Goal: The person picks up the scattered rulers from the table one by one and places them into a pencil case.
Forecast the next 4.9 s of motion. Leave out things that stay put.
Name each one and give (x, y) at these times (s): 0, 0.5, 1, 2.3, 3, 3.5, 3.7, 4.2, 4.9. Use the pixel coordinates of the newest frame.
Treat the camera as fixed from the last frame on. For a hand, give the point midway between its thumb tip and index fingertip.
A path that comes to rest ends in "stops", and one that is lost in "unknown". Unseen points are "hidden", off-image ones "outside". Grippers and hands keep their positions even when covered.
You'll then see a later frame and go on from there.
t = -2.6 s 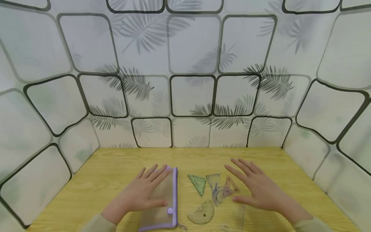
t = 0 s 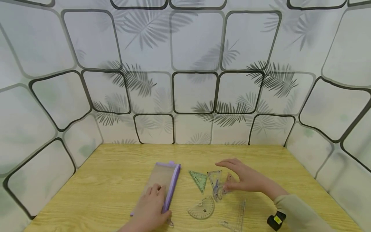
mesh pencil case with purple zipper: (159, 188) (156, 184) (154, 182) (152, 189) (147, 191) (143, 195) (141, 196) (139, 195) (139, 189)
left hand: (169, 199) (160, 199) (154, 201) (143, 202) (138, 204) (135, 207) (135, 208) (134, 206) (134, 196)
right hand: (219, 174) (218, 175) (219, 176) (219, 180) (218, 180) (217, 182) (217, 183) (217, 185) (216, 190)

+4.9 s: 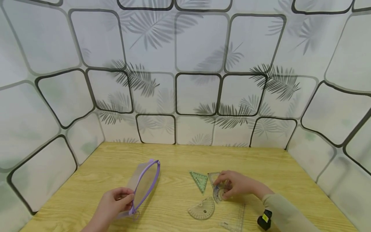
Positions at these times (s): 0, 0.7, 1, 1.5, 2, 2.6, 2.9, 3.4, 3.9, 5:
small clear bluish protractor: (220, 193) (220, 192) (219, 192) (219, 191) (219, 191) (219, 189) (218, 188) (217, 183) (214, 178) (197, 175)
left hand: (135, 195) (136, 197) (136, 198) (135, 198) (135, 199) (135, 202) (136, 202) (135, 203) (137, 202) (141, 200)
right hand: (217, 191) (217, 191) (217, 192) (218, 190) (219, 189) (220, 186) (220, 185) (220, 180) (217, 177) (200, 171)

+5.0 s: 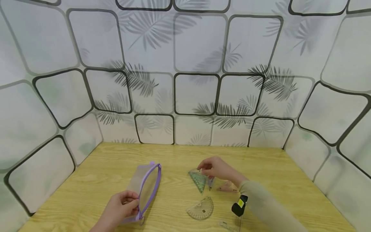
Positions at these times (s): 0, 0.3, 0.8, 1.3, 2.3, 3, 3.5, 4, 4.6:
small clear bluish protractor: (197, 174) (192, 173) (182, 173) (173, 174) (163, 175) (157, 176) (155, 178) (154, 178) hidden
right hand: (199, 170) (195, 170) (185, 169) (177, 170) (166, 171) (160, 173) (158, 174) (158, 175) (161, 173)

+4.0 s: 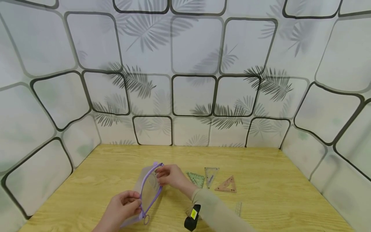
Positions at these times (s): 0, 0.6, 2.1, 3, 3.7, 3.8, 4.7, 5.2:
small clear bluish protractor: (152, 179) hidden (146, 187) stops
large clear triangle ruler: (238, 208) (238, 208) (238, 208) (238, 208) (238, 208) (238, 208) (238, 208) (235, 221)
right hand: (156, 176) (160, 174) (177, 181) (205, 192) (218, 198) (220, 200) (231, 209) (236, 214)

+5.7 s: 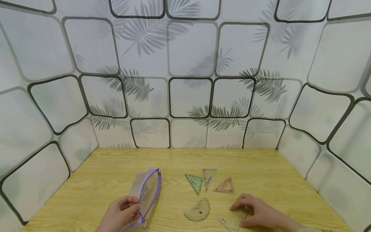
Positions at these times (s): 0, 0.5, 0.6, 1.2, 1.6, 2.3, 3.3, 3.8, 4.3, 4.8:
large clear triangle ruler: (234, 220) (233, 218) (233, 218) (233, 217) (233, 217) (232, 216) (226, 207) (219, 201) (209, 195) (198, 192)
right hand: (234, 213) (235, 213) (236, 213) (236, 211) (237, 211) (237, 212) (232, 206) (224, 199) (213, 192) (204, 192)

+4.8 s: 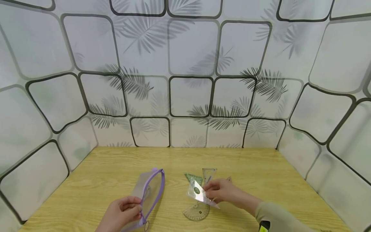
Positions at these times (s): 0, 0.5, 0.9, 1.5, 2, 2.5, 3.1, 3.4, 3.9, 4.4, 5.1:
large clear triangle ruler: (198, 193) (191, 190) (187, 190) (182, 190) (175, 188) (166, 187) (159, 188) (158, 189) (156, 190) stops
right hand: (204, 192) (197, 190) (194, 190) (188, 187) (179, 186) (171, 184) (164, 184) (163, 184) stops

